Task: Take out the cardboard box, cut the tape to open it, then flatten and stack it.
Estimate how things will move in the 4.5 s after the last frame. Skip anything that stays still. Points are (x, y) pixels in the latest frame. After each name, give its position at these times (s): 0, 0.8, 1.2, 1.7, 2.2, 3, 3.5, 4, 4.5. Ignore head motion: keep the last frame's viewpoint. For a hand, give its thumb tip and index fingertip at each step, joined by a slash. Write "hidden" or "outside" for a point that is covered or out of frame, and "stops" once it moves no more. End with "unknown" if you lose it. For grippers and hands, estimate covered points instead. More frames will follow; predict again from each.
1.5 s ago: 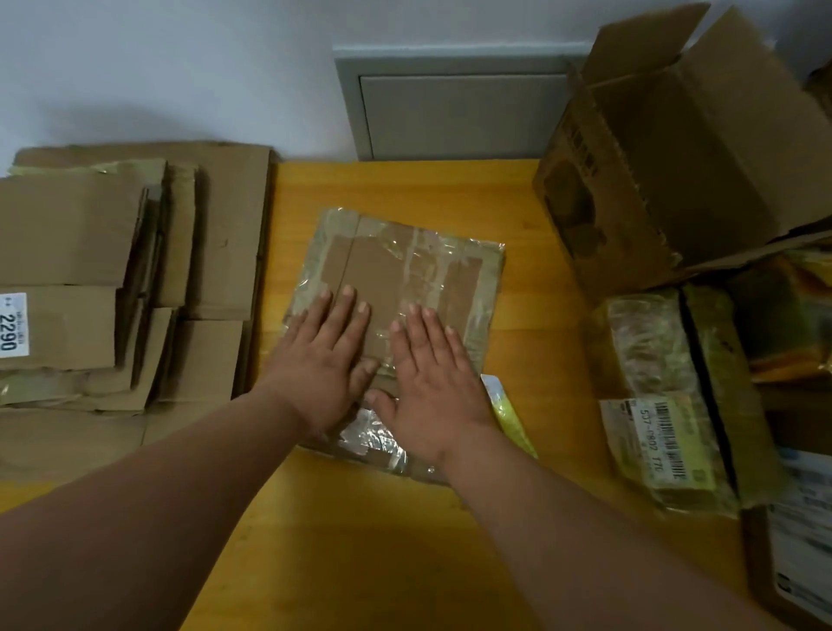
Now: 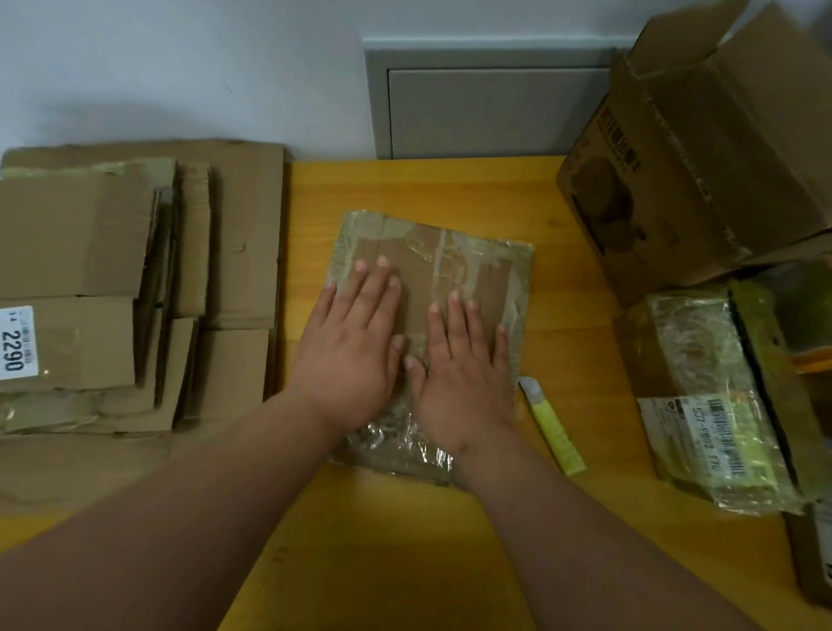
cardboard box covered in yellowish tape: (426, 336) (409, 331) (409, 332) (432, 292) (307, 230) (114, 284) (146, 285) (69, 280) (35, 273)
left hand: (400, 334)/(392, 281) (417, 470)/(387, 390) (378, 463)/(386, 382) (377, 443)/(387, 359) (227, 448)/(196, 336) outside/(4, 371) (58, 409)/(19, 317) (116, 345)/(92, 241) (439, 300)/(438, 191)
right hand: (414, 350)/(441, 298) (454, 448)/(506, 389) (462, 386)/(483, 392) (494, 338)/(525, 311) (345, 297)/(374, 260) (3, 397)/(10, 280) (62, 436)/(88, 305) (198, 336)/(211, 251) (687, 269)/(744, 177)

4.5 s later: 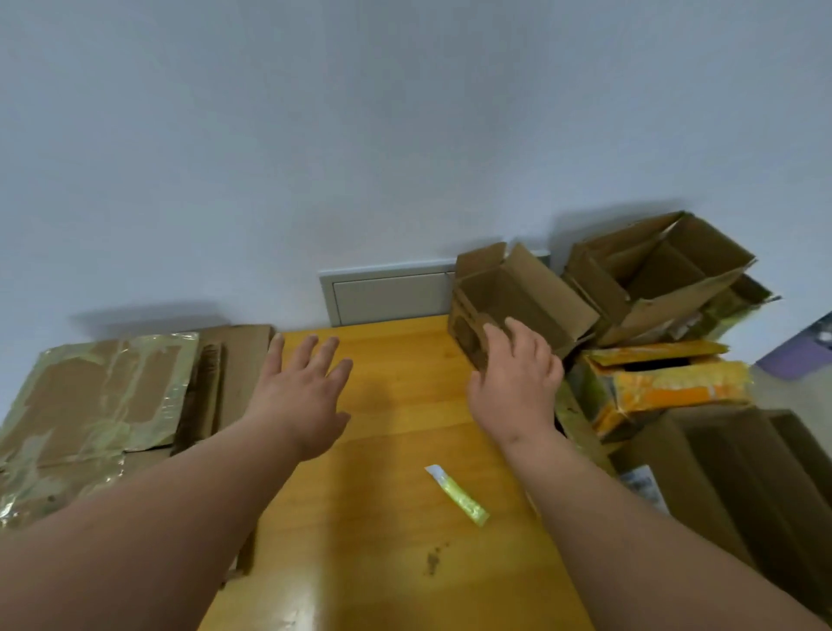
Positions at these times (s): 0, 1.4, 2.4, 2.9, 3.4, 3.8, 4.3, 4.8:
small brown box with black snail print: (514, 306) (359, 437) (352, 428) (349, 407) (344, 368) (334, 361) (350, 383) (348, 382)
yellow utility knife: (458, 494) (458, 494) (446, 481) (447, 410) (447, 359) (442, 353) (453, 344) (444, 355)
left hand: (356, 403)/(352, 346) (334, 517)/(347, 419) (388, 484)/(353, 409) (388, 437)/(355, 385) (380, 331)/(361, 323) (408, 360)/(388, 296) (390, 401)/(383, 321) (389, 408)/(384, 323)
right hand: (478, 371)/(490, 326) (427, 401)/(426, 400) (454, 487)/(455, 468) (447, 414)/(441, 413) (440, 359)/(434, 357) (439, 344)/(433, 340) (459, 347)/(450, 340) (446, 352)/(439, 343)

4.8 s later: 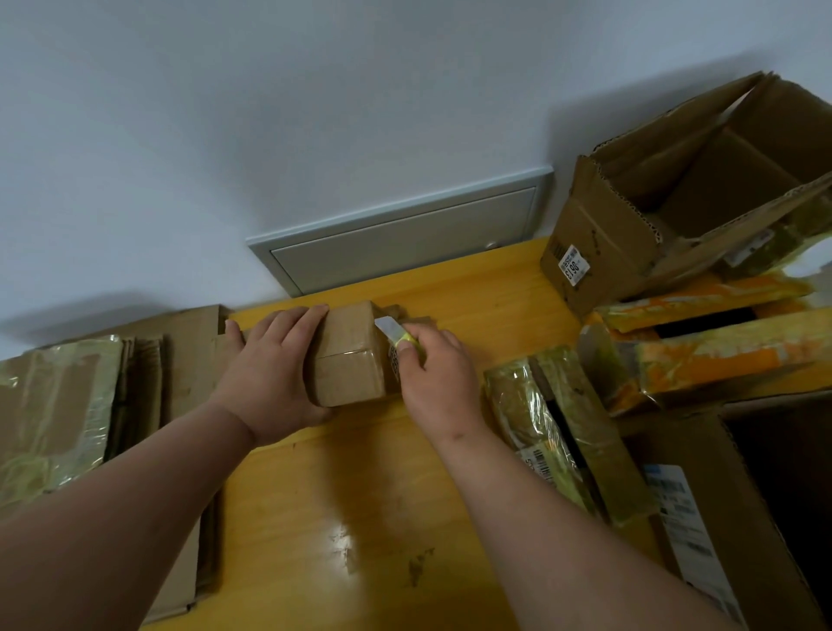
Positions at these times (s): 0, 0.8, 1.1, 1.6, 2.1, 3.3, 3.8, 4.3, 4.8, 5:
small brown box with black snail print: (321, 358) (324, 367) (326, 361) (320, 398) (351, 467) (331, 497) (322, 506) (324, 513) (324, 515) (321, 503)
yellow utility knife: (402, 341) (411, 381) (416, 390) (382, 386) (381, 416) (356, 402) (305, 422) (301, 426) (295, 415) (302, 435)
left hand: (341, 413)/(324, 305) (349, 413)/(331, 308) (363, 413)/(325, 298) (328, 381)/(300, 307) (328, 447)/(248, 358) (292, 416)/(279, 382) (271, 398)/(267, 390) (260, 391)/(265, 401) (266, 387)/(274, 395) (251, 390)/(260, 396)
right hand: (405, 337)/(399, 322) (410, 377)/(402, 363) (382, 382)/(406, 358) (347, 400)/(409, 334) (350, 444)/(366, 363) (359, 405)/(357, 361) (308, 424)/(298, 400) (302, 421)/(294, 378) (307, 418)/(297, 377) (311, 441)/(300, 417)

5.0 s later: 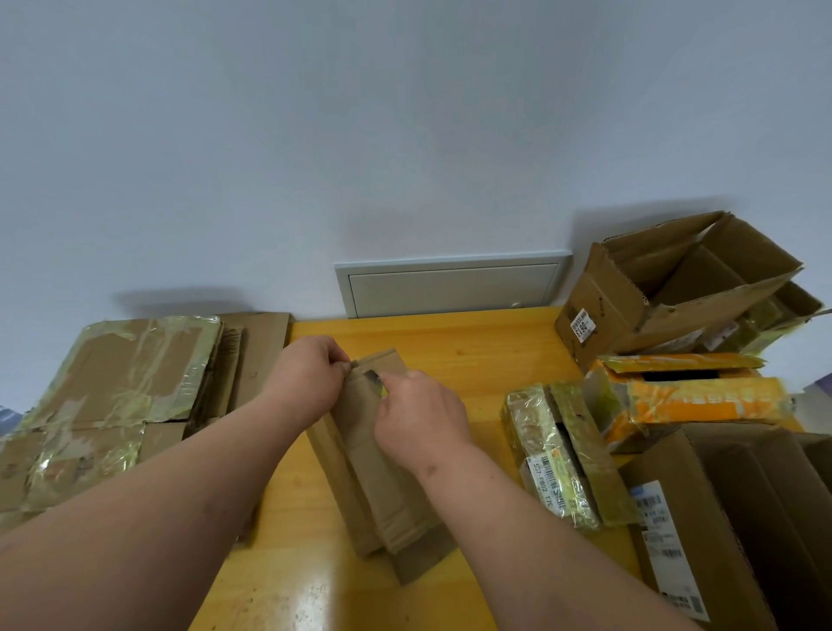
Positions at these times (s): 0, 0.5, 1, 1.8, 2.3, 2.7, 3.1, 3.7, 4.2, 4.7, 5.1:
small brown box with black snail print: (377, 455) (373, 452) (377, 454) (377, 463) (339, 442) (341, 444) (352, 454) (362, 449) (365, 444) (369, 431) (363, 428)
yellow utility knife: (382, 390) (380, 407) (374, 392) (371, 413) (384, 448) (400, 449) (408, 452) (426, 448) (444, 450) (459, 434) (445, 439)
left hand: (342, 360)/(349, 364) (326, 359)/(331, 370) (329, 360)/(332, 371) (326, 365)/(330, 374) (278, 357)/(283, 372) (335, 430)/(346, 351) (351, 478)/(389, 403) (364, 464)/(393, 398) (362, 459)/(383, 407) (373, 459)/(372, 405) (369, 458)/(379, 398)
right hand: (387, 397)/(377, 384) (386, 412)/(377, 399) (377, 396)/(361, 370) (378, 419)/(372, 421) (398, 449)/(369, 430) (411, 449)/(384, 440) (416, 450)/(399, 445) (439, 448)/(423, 447) (466, 454)/(444, 450) (455, 423)/(459, 409) (441, 423)/(435, 417)

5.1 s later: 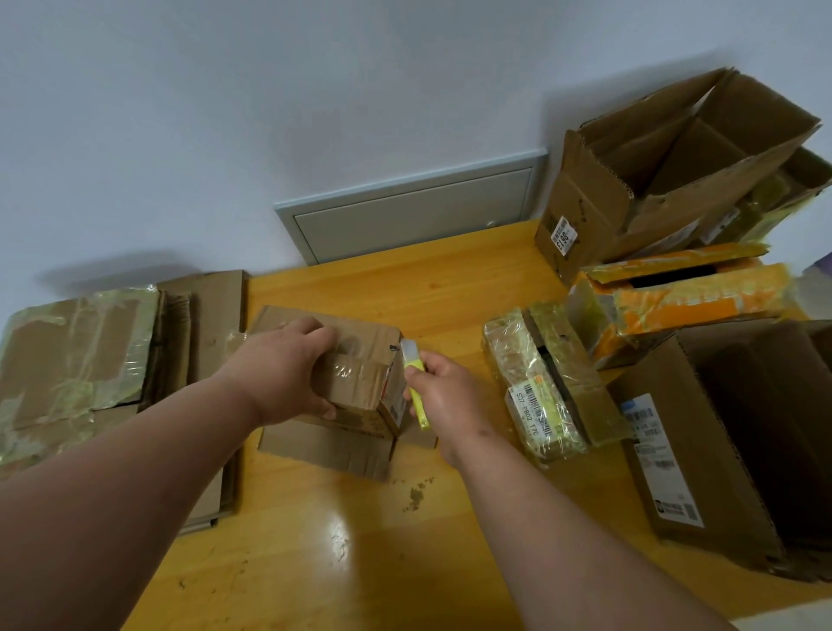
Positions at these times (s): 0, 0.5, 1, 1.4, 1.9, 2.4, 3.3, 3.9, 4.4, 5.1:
small brown box with black snail print: (325, 384) (328, 376) (326, 380) (328, 384) (327, 381) (323, 383) (327, 407) (326, 396) (324, 400) (332, 390)
yellow utility knife: (416, 383) (418, 379) (411, 398) (405, 423) (410, 410) (406, 386) (419, 382) (413, 367) (413, 375) (418, 397)
left hand: (336, 414)/(339, 348) (345, 400)/(351, 341) (337, 408)/(343, 354) (338, 407)/(338, 361) (355, 403)/(362, 352) (354, 405)/(354, 360) (363, 381)/(358, 327) (347, 374)/(357, 337) (344, 380)/(349, 327) (360, 345)/(359, 314)
right hand: (410, 366)/(402, 361) (409, 366)/(406, 351) (399, 386)/(401, 371) (394, 410)/(388, 403) (404, 399)/(391, 396) (402, 386)/(397, 368) (415, 386)/(404, 382) (406, 370)/(407, 351) (409, 376)/(398, 362) (407, 391)/(407, 378)

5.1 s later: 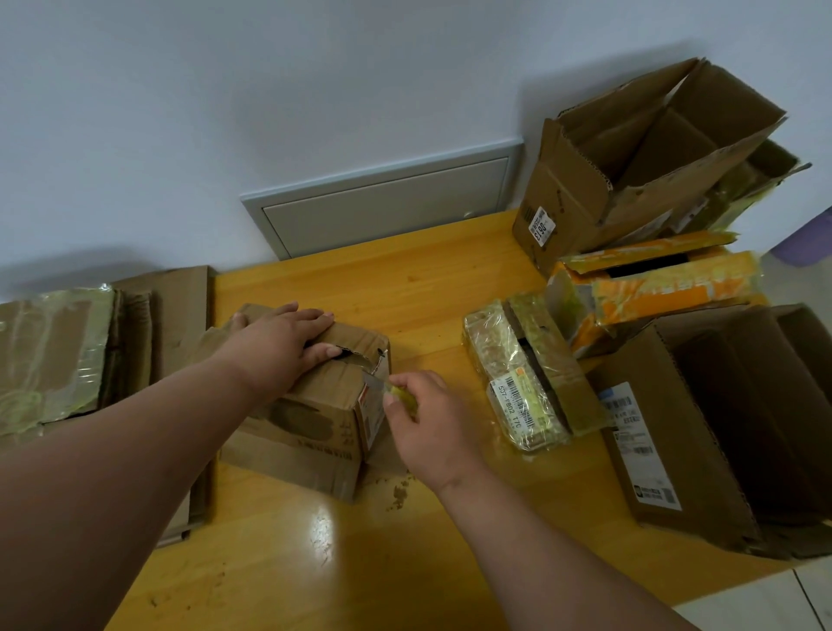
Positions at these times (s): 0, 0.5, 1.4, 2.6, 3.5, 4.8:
small brown box with black snail print: (308, 390) (308, 391) (293, 429) (280, 463) (272, 489) (280, 501)
yellow utility knife: (399, 394) (426, 374) (450, 391) stops
left hand: (337, 343)/(335, 310) (336, 340)/(333, 314) (293, 327)/(283, 338) (256, 423)/(262, 429) (258, 509)/(239, 397) (247, 502)/(185, 397)
right hand: (387, 389)/(388, 375) (420, 370)/(421, 359) (344, 373)/(368, 338) (330, 407)/(338, 394) (294, 470)/(350, 402) (359, 455)/(344, 393)

